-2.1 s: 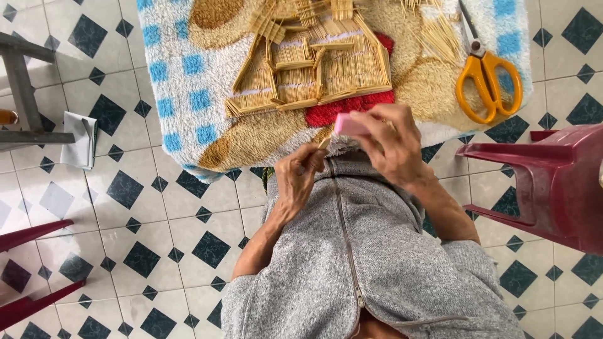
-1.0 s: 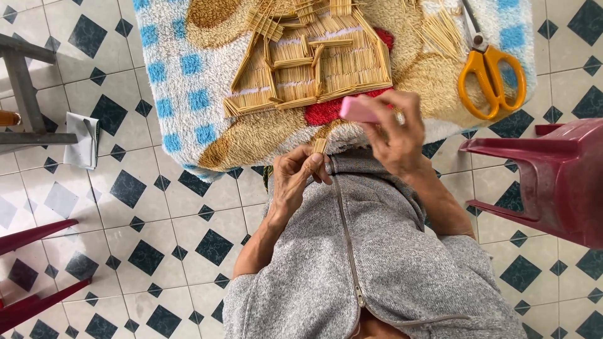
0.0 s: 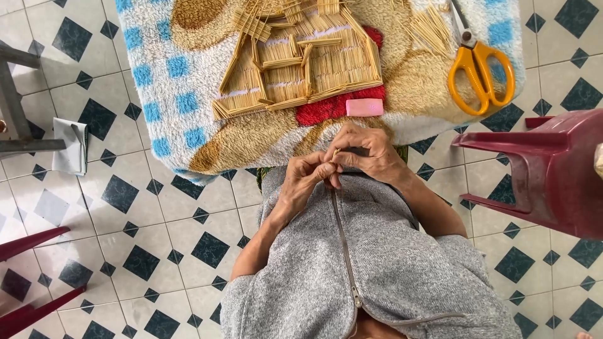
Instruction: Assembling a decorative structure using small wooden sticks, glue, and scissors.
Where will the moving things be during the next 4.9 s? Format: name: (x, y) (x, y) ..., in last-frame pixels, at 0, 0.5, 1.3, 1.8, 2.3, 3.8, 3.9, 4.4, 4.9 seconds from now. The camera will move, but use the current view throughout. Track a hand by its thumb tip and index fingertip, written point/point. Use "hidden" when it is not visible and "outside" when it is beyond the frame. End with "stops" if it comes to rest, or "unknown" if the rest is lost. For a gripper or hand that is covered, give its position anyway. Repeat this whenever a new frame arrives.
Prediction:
pink rectangular block: (365, 107) (365, 107) (364, 108) (333, 146) (347, 123) (356, 124) (373, 106) stops
small bundle of wooden sticks: (333, 156) (331, 157) (319, 147) (321, 158) (323, 148) (319, 147) (315, 147) (323, 163) (331, 161)
left hand: (337, 164)/(337, 173) (331, 166)/(334, 177) (320, 154)/(329, 158) (324, 156)/(331, 167) (322, 158)/(330, 165) (322, 158)/(325, 162) (319, 155)/(324, 161) (332, 169)/(331, 183) (327, 164)/(332, 163)
right hand: (333, 155)/(328, 157) (330, 159)/(328, 157) (365, 117)/(364, 110) (333, 152)/(324, 145) (358, 131)/(349, 122) (353, 129)/(344, 125) (377, 114)/(368, 107) (334, 164)/(329, 156) (335, 159)/(340, 153)

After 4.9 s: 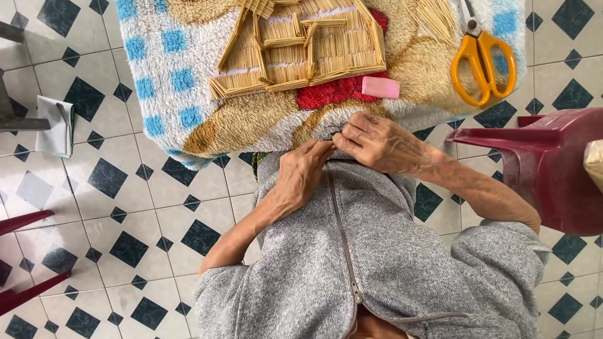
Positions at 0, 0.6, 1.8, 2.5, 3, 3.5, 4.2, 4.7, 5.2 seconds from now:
small bundle of wooden sticks: (333, 145) (328, 137) (326, 121) (324, 122) (321, 118) (322, 123) (325, 124) (319, 120) (318, 121)
left hand: (329, 148)/(333, 147) (316, 141)/(322, 138) (330, 134)/(335, 142) (332, 128)/(336, 136) (324, 131)/(332, 132) (325, 131)/(333, 135) (328, 133)/(336, 137) (323, 130)/(333, 135) (321, 128)/(332, 133)
right hand: (338, 142)/(343, 137) (340, 131)/(335, 127) (328, 140)/(327, 97) (319, 143)/(317, 106) outside (327, 114)/(331, 107) (328, 111)/(334, 109) (319, 157)/(321, 101) (315, 141)/(317, 104)

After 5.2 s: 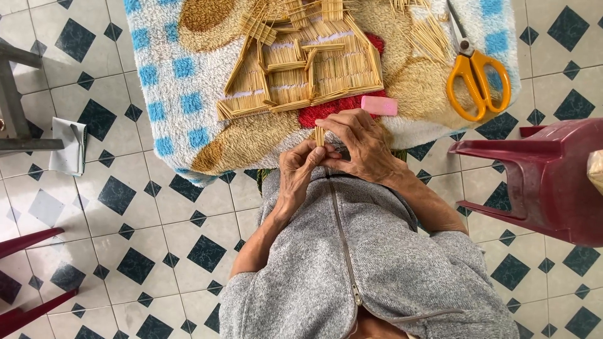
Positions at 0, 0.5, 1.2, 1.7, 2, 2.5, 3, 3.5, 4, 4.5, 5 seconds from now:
small bundle of wooden sticks: (319, 137) (329, 143) (308, 134) (319, 141) (322, 138) (330, 137) (334, 136) (332, 131) (327, 136) (337, 144) (339, 146)
single thin wooden stick: hidden hidden (346, 119) (414, 71) hidden hidden hidden hidden hidden hidden hidden
left hand: (322, 144)/(333, 149) (327, 150)/(334, 151) (312, 142)/(323, 145) (325, 149)/(332, 153) (328, 148)/(337, 153) (335, 148)/(342, 153) (338, 148)/(345, 153) (339, 142)/(347, 148) (331, 142)/(338, 148) (340, 150)/(347, 156) (342, 155)/(348, 162)
right hand: (316, 157)/(318, 122) (338, 135)/(338, 132) (359, 122)/(362, 120) (431, 76)/(432, 82) (430, 13)/(432, 20) (428, 38)/(431, 44) (430, 43)/(434, 50) (418, 75)/(413, 79) (336, 141)/(340, 136) (340, 142)/(344, 135) (341, 146)/(340, 131)

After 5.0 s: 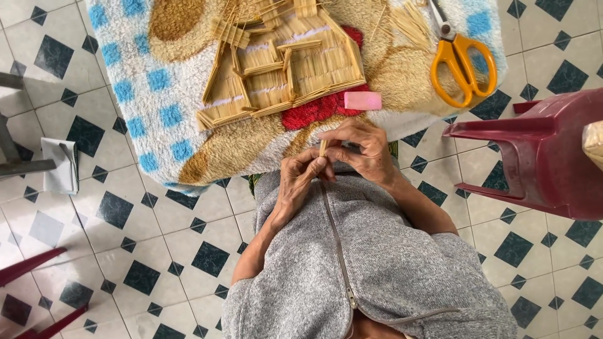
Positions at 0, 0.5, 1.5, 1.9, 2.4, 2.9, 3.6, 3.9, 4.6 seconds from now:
small bundle of wooden sticks: (322, 149) (323, 144) (309, 134) (302, 136) (320, 143) (327, 149) (333, 157) (336, 155) (328, 150)
left hand: (327, 157)/(333, 164) (325, 156)/(334, 157) (317, 139)/(327, 144) (309, 141)/(318, 145) (325, 151)/(331, 156) (328, 156)/(335, 161) (333, 165)/(338, 173) (332, 166)/(334, 173) (324, 158)/(333, 166)
right hand: (324, 149)/(321, 134) (398, 22)/(397, 24) (337, 144)/(338, 134) (321, 150)/(322, 138) (338, 144)/(333, 148) (330, 148)/(331, 123) (335, 155)/(320, 141) (331, 156)/(327, 155) (334, 149)/(323, 134)

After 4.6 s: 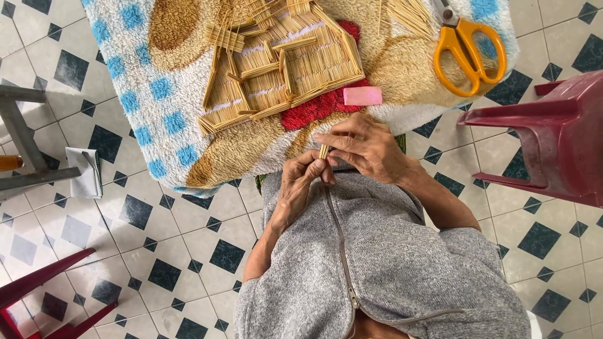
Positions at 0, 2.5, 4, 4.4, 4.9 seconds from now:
small bundle of wooden sticks: (324, 152) (292, 146) (308, 150) stops
white plastic glue bottle: hidden (328, 31) (358, 119) (339, 136) (334, 136)
left hand: (322, 159)/(331, 166) (289, 161)/(304, 156) (302, 161)/(311, 163) stops
right hand: (329, 150)/(317, 136) (332, 68)/(322, 40) (360, 137)/(359, 110) (333, 154)/(335, 128) (325, 150)/(329, 129)

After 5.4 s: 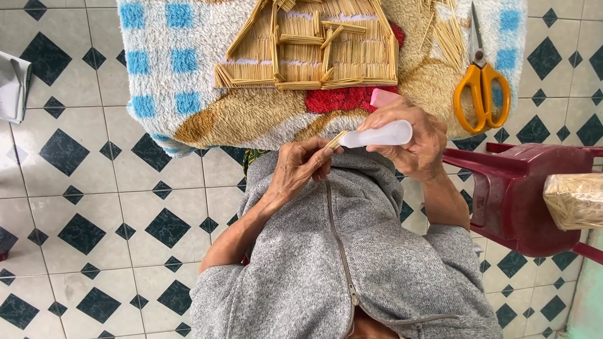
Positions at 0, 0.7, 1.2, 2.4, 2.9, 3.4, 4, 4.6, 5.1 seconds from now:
white plastic glue bottle: (380, 136) (375, 142) (373, 143) (377, 128) (388, 126) (401, 118) (405, 116) (399, 118) (409, 118)
left hand: (331, 149)/(338, 154) (331, 150)/(337, 154) (330, 149)/(336, 155) (328, 149)/(334, 156) (329, 148)/(335, 155) (325, 145)/(330, 145) (318, 145)/(322, 134) (322, 149)/(327, 140) (328, 146)/(331, 151)
right hand: (365, 146)/(374, 129) (359, 149)/(369, 133) (358, 150)/(368, 134) (371, 139)/(384, 117) (378, 137)/(391, 116) (394, 129)/(414, 102) (397, 127)/(417, 99) (386, 128)/(397, 106) (396, 134)/(413, 105)

